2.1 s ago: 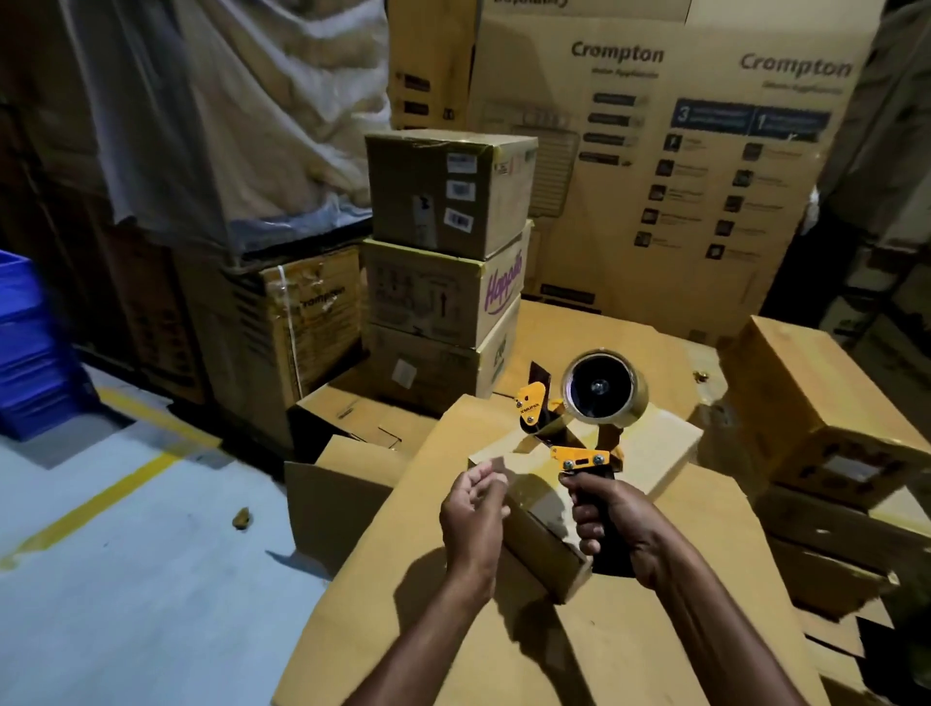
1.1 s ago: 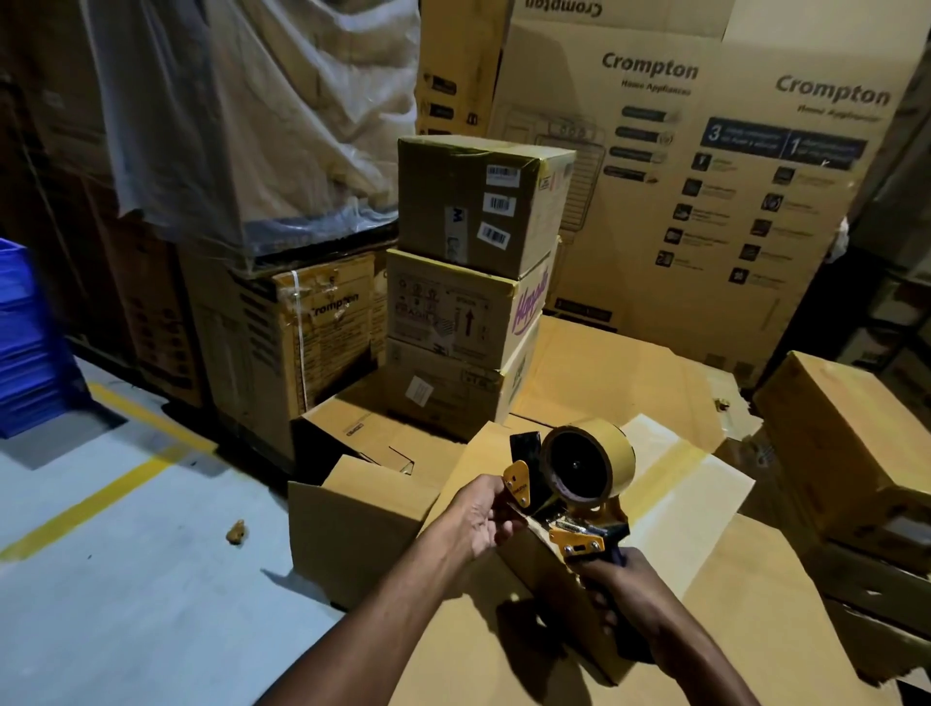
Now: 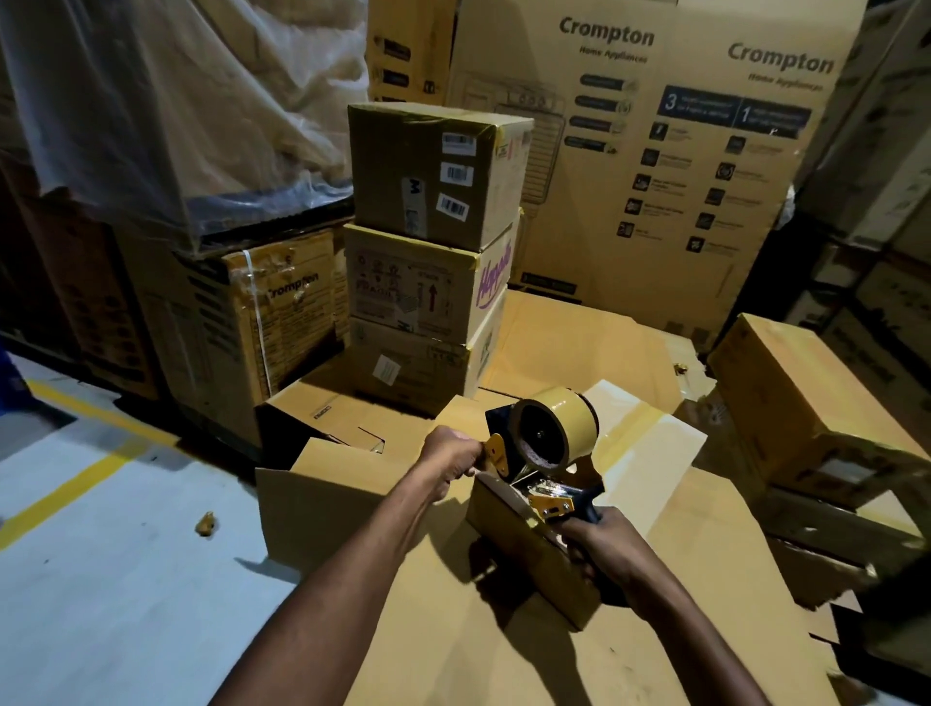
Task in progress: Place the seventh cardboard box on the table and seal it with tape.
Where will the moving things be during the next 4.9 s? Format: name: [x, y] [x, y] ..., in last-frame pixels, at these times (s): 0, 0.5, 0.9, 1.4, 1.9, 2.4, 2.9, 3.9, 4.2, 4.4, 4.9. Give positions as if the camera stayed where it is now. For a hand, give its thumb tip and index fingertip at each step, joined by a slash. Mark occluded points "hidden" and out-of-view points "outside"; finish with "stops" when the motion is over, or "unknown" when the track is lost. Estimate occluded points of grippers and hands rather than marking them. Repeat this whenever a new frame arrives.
orange and black tape dispenser with brown tape roll: [543, 466] [558, 492] [554, 496] [553, 501] [552, 502] [544, 503] [566, 522] [624, 597] [624, 603] [616, 604] [638, 630]
left hand: [478, 459]/[479, 460] [479, 457]/[473, 471] [477, 457]/[470, 475] [478, 458]/[469, 476] [455, 465]/[464, 467] [479, 481]/[482, 467] [487, 474]/[493, 473] [542, 513]/[521, 497] [563, 579]/[562, 562] [558, 574]/[549, 560] [583, 562]/[571, 541]
right hand: [553, 526]/[563, 538] [577, 559]/[594, 579] [571, 550]/[582, 566] [569, 551]/[575, 562] [565, 554]/[568, 556] [574, 557]/[572, 561] [606, 586]/[613, 597] [696, 698]/outside outside outside outside

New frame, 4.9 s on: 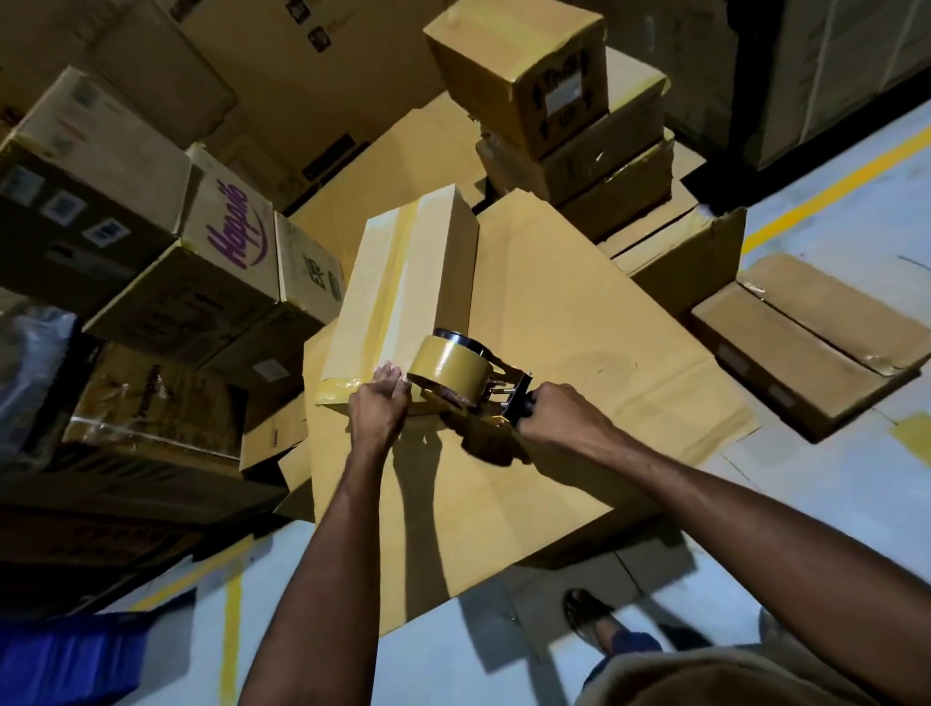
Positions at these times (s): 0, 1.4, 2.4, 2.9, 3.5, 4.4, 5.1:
orange and black tape dispenser with brown tape roll: [468, 381] [585, 339] [547, 340] stops
left hand: [402, 382]/[395, 375] [408, 377]/[395, 376] [409, 383]/[397, 372] [407, 382]/[398, 374] [426, 403]/[404, 384] [374, 393]/[364, 394] [357, 407]/[347, 390]
right hand: [521, 424]/[525, 429] [566, 384]/[584, 383] [451, 377]/[460, 399] [438, 391]/[435, 392] [435, 399]/[439, 395] [399, 388]/[397, 354] [350, 402]/[363, 357]

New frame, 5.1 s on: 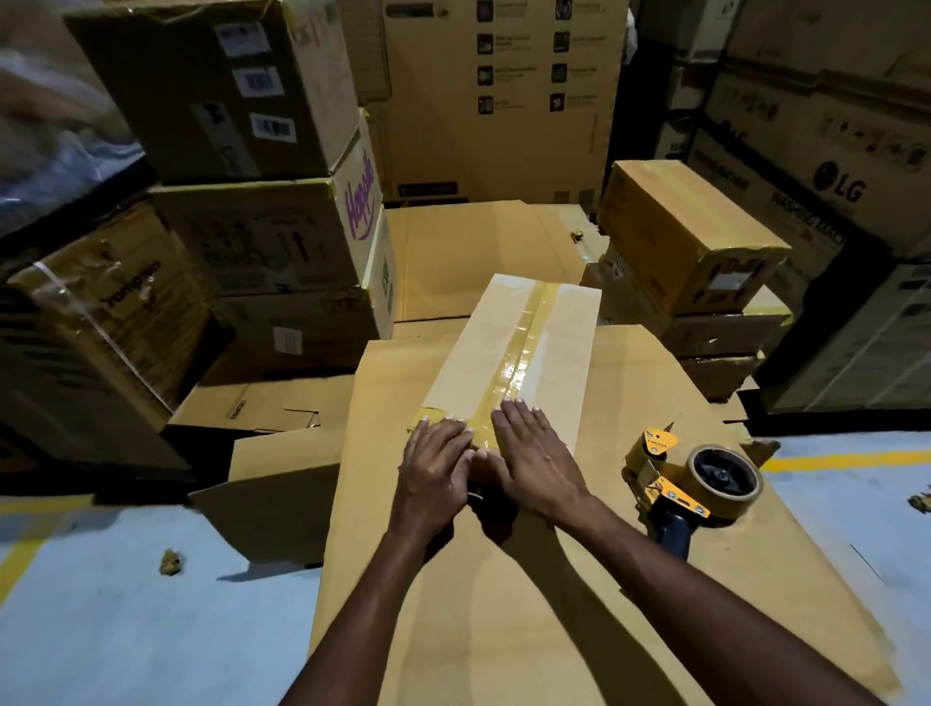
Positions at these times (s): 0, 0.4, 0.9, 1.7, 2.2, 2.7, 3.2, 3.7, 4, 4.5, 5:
flat rectangular cardboard box with taped seam: [515, 368] [515, 368] [515, 368] [515, 368] [515, 368] [515, 368] [507, 380] [489, 372] [492, 375] [484, 382] [472, 378]
left hand: [465, 453]/[465, 428] [488, 455]/[401, 393] [429, 432]/[418, 410] [440, 451]/[405, 426] [452, 462]/[452, 435] [462, 452]/[452, 423] [484, 464]/[475, 431] [483, 469]/[479, 449] [395, 472]/[401, 442] [484, 447]/[439, 394] [579, 478]/[525, 419]
right hand: [483, 447]/[497, 404] [490, 456]/[498, 402] [483, 462]/[496, 409] [484, 460]/[501, 415] [486, 458]/[495, 413] [557, 479]/[534, 445] [547, 490]/[544, 440] [510, 440]/[497, 424] [552, 380]/[554, 364] [557, 376]/[599, 370] [550, 400]/[590, 400]

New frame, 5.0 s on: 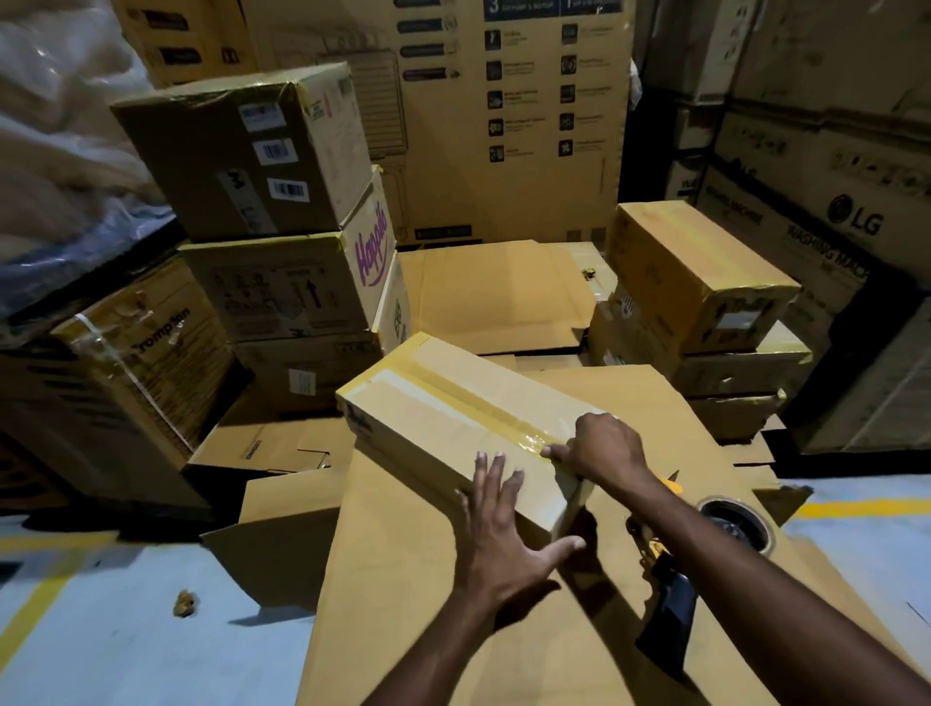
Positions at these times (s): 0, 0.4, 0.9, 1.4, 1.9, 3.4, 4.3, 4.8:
orange and black tape dispenser with brown tape roll: [684, 556] [684, 556] [684, 556] [684, 556] [697, 548] [546, 413] [509, 443] [511, 466]
flat rectangular cardboard box with taped seam: [468, 424] [478, 424] [523, 429] [531, 427] stops
left hand: [572, 531]/[520, 467] [542, 538]/[521, 485] [459, 526]/[466, 474] [514, 555]/[497, 505] [678, 605]/[688, 648] [463, 458]/[525, 487] [412, 468]/[414, 485] [428, 484]/[432, 514]
right hand: [545, 447]/[587, 447] [548, 445]/[602, 442] [573, 473]/[615, 504] [655, 525]/[649, 503] [715, 578]/[701, 620] [564, 469]/[579, 476] [553, 486]/[558, 495] [555, 499]/[548, 497]

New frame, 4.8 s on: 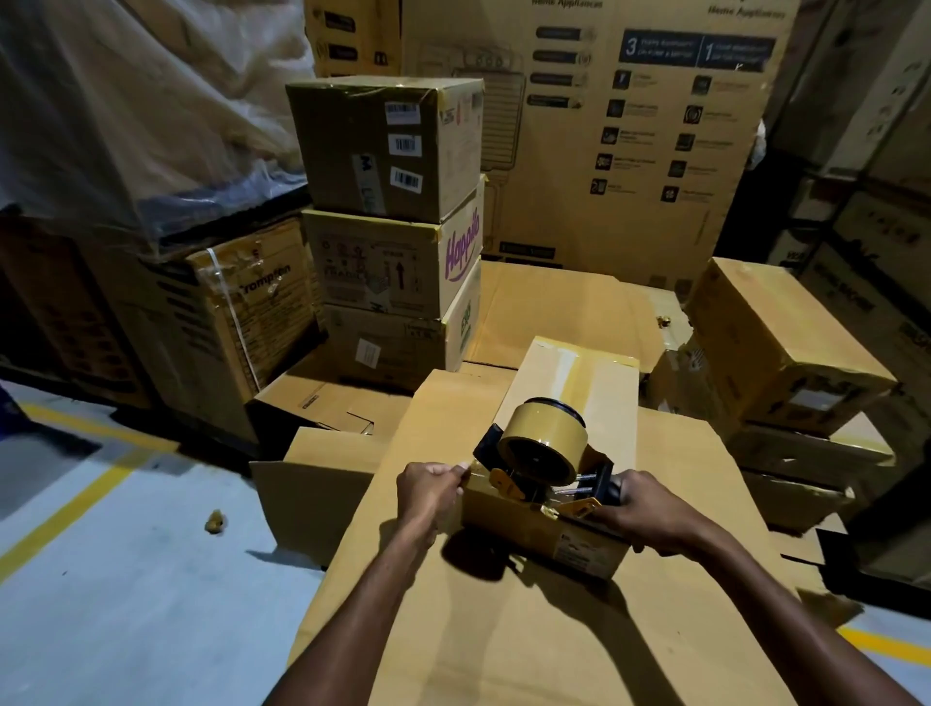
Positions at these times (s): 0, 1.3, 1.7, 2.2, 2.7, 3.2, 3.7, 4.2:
orange and black tape dispenser with brown tape roll: [545, 467] [549, 476] [627, 505] [617, 507] [665, 552] [673, 579] [734, 577] [717, 570]
left hand: [465, 463]/[461, 491] [467, 515]/[480, 486] [486, 522]/[489, 485] [550, 549]/[560, 528] [548, 556]/[554, 531] [556, 556]/[560, 532] [570, 542]/[564, 517] [594, 561]/[579, 504]
right hand: [582, 506]/[575, 503] [602, 521]/[606, 526] [680, 563]/[685, 563] [683, 568]/[684, 565] [747, 634]/[749, 630] [695, 648]/[691, 648] [707, 615]/[733, 627] [708, 554]/[720, 616]

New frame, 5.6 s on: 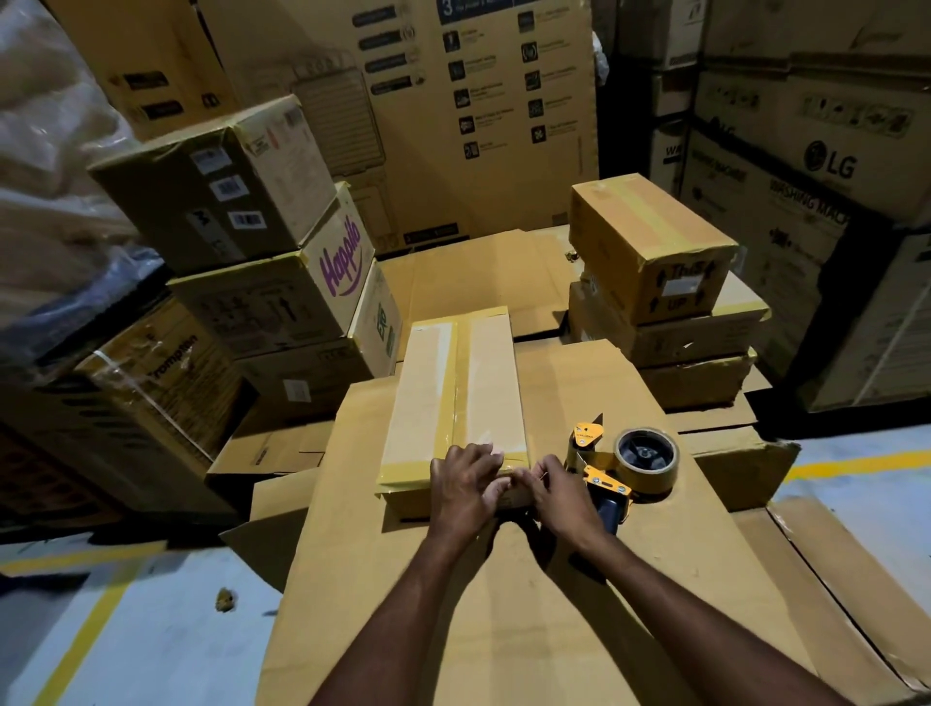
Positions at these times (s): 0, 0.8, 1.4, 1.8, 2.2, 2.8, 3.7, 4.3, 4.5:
left hand: [505, 484]/[501, 460] [436, 482]/[422, 479] [403, 488]/[367, 463] [383, 483]/[377, 478] [373, 492]/[375, 488] [359, 470]/[348, 473] [390, 456]/[382, 491] [396, 444]/[398, 454] [417, 441]/[416, 446]
right hand: [517, 467]/[535, 483] [459, 476]/[469, 452] [413, 476]/[442, 430] [411, 475]/[444, 433] [407, 480]/[443, 430] [403, 489]/[443, 436] [539, 454]/[526, 432] [500, 426]/[513, 448] [532, 415]/[542, 436]

